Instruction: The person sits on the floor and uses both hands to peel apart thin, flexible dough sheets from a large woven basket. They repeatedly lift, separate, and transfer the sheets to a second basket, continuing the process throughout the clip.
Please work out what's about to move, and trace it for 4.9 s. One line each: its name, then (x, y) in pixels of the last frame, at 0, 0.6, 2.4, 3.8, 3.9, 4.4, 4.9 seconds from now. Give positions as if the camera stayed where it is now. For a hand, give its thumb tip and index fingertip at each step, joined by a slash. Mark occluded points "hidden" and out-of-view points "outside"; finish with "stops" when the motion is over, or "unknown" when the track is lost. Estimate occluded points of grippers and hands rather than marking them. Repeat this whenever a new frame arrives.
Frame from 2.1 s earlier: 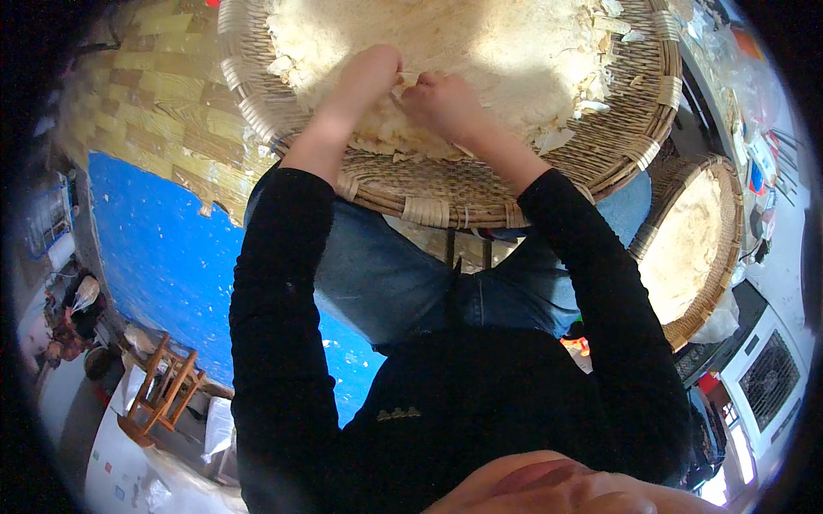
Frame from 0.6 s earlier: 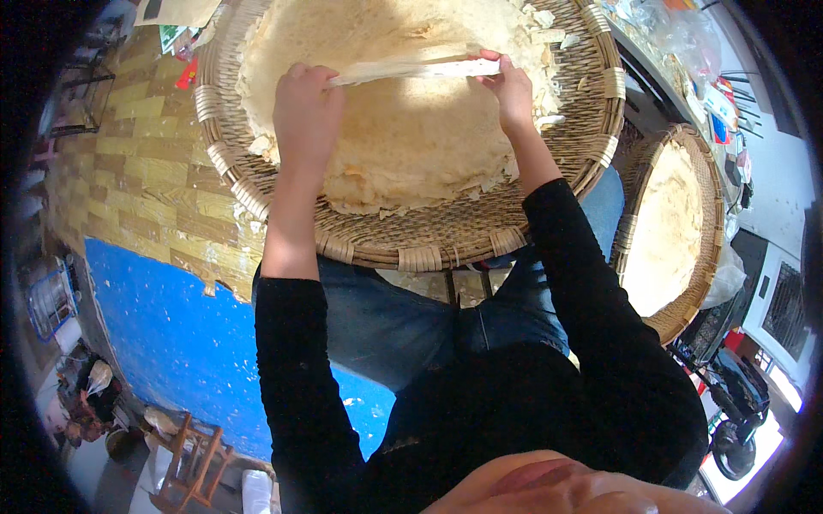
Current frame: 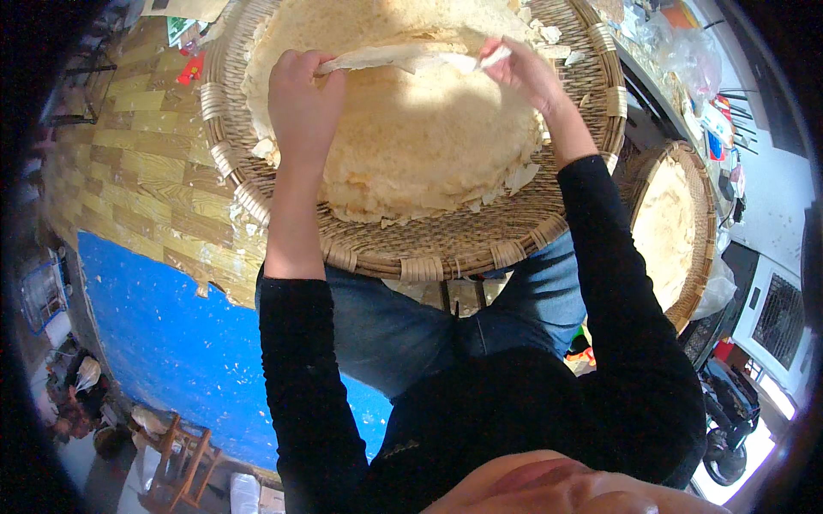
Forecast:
thin pale dough sheet: (411, 55) (403, 37) (703, 246) (656, 269) (668, 258) stops
small torn dough scrap: hidden hidden hidden (614, 158) (614, 158) (406, 55) (347, 51)
left hand: (338, 72)/(329, 59) (334, 53)/(328, 40) (743, 146)/(758, 113) (618, 269)/(620, 258) (612, 238)/(614, 228) (381, 96)/(363, 72) (330, 60)/(325, 44)
right hand: (504, 41)/(483, 45) (496, 20)/(484, 25) unknown

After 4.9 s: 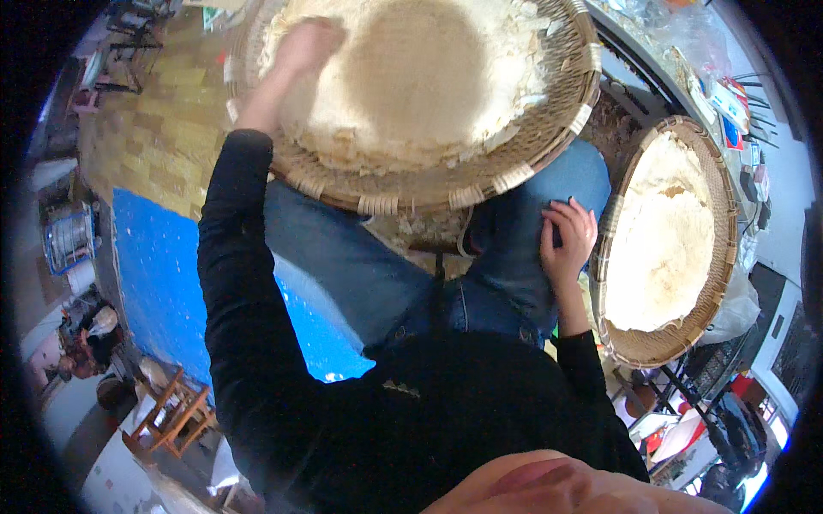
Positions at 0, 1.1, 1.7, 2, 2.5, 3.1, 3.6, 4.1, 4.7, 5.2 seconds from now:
thin pale dough sheet: (405, 71) (405, 71) (402, 86) (405, 86) (407, 87) (408, 85) (407, 85) (412, 76) (407, 58) (398, 53)
left hand: (328, 39)/(327, 28) (434, 133)/(435, 122) (444, 115)/(432, 113) (447, 138)/(444, 121) (442, 136)/(442, 121) (439, 123)/(437, 116) (463, 103)/(453, 106) (418, 70)/(407, 74) (377, 40)/(363, 36) (460, 115)/(454, 111)
right hand: (549, 222)/(548, 215) (498, 133)/(492, 119) (476, 157)/(467, 131) (494, 130)/(492, 120) (514, 120)/(511, 116) (502, 106)/(489, 84) (497, 109)/(476, 91) (489, 120)/(473, 104) (455, 137)/(443, 127) (394, 74)/(394, 83)

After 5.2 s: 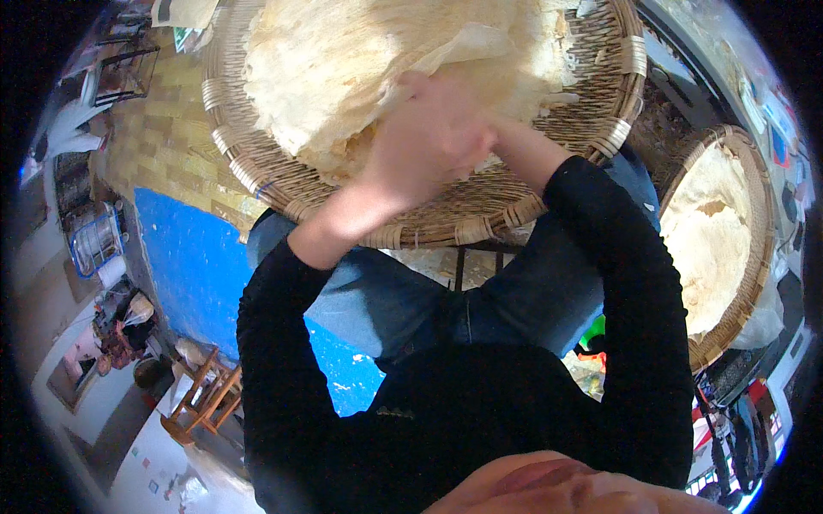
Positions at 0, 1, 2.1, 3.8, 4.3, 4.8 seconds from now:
thin pale dough sheet: (392, 51) (372, 69) (369, 31) outside hidden (753, 274)
left hand: (467, 135)/(460, 129) (423, 138)/(411, 132) (236, 85)/(276, 62) unknown
right hand: (390, 78)/(395, 82) (388, 45)/(386, 61) (475, 6)/(460, 8) unknown

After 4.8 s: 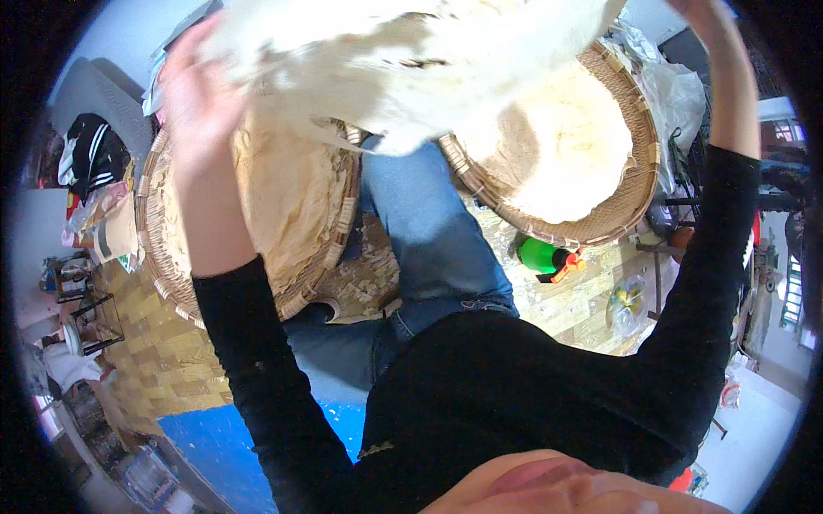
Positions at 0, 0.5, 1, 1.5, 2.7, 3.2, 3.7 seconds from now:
thin pale dough sheet: (411, 64) (548, 75) (531, 128) (529, 120) stops
thin pale dough sheet: (270, 199) (270, 199) (270, 199) (270, 199) (270, 199) (270, 199) (250, 196)
left hand: (196, 35)/(232, 9) (508, 68)/(500, 57) (527, 181)/(523, 189) (485, 153)/(481, 143) (496, 154)/(491, 148) (296, 231)/(292, 219) (296, 249)/(290, 245)

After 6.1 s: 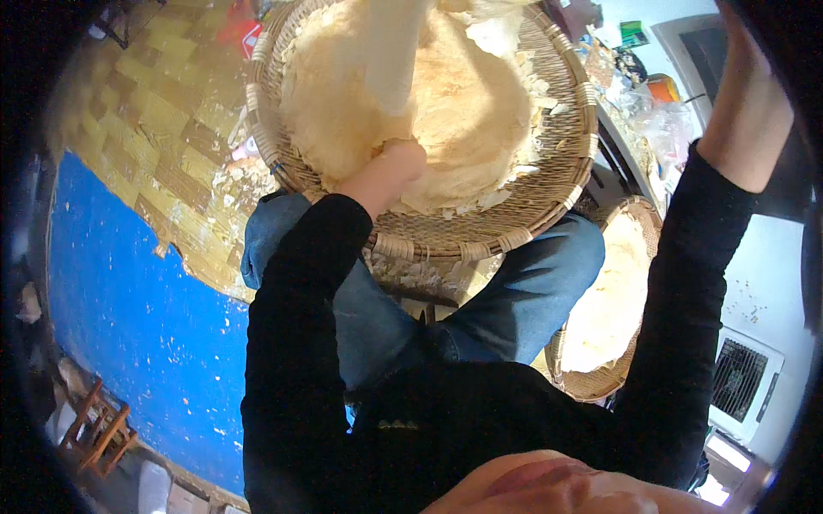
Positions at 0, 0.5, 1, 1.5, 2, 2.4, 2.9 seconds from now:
thin pale dough sheet: (405, 45) (672, 221) (668, 330) (673, 317) (600, 307) (598, 296) (616, 300)
thin yellowish dough sheet: hidden (386, 63) (386, 63) (386, 63) (386, 63) (386, 63) (400, 94)
left hand: (415, 161)/(408, 156) (456, 142)/(509, 130) (645, 218)/(653, 227) (695, 297)/(692, 296) (563, 306)/(555, 296) (559, 310)/(558, 299) (415, 162)/(421, 146)

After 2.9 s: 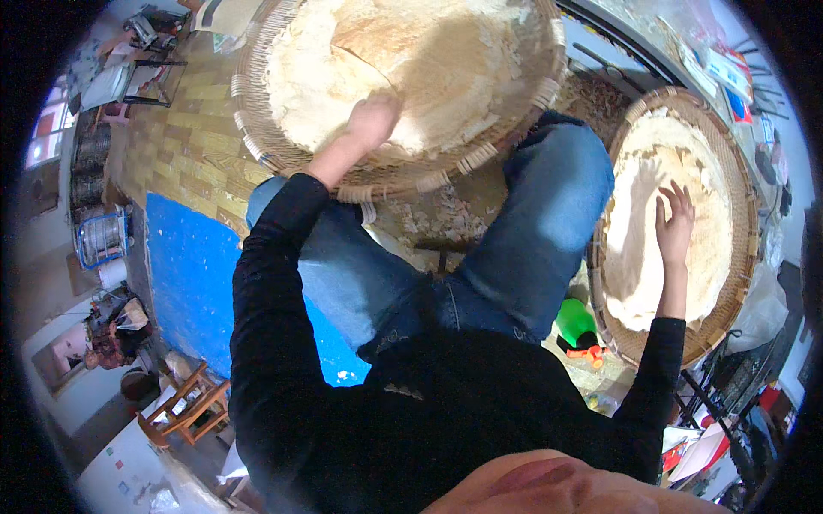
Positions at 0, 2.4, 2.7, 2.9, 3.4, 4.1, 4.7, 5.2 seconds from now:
thin yellowish dough sheet: (392, 64) outside (616, 92) (666, 139) (691, 229) (665, 210) (681, 187) (681, 187)
left hand: (392, 118)/(397, 102) (148, 56)/(130, 60) unknown

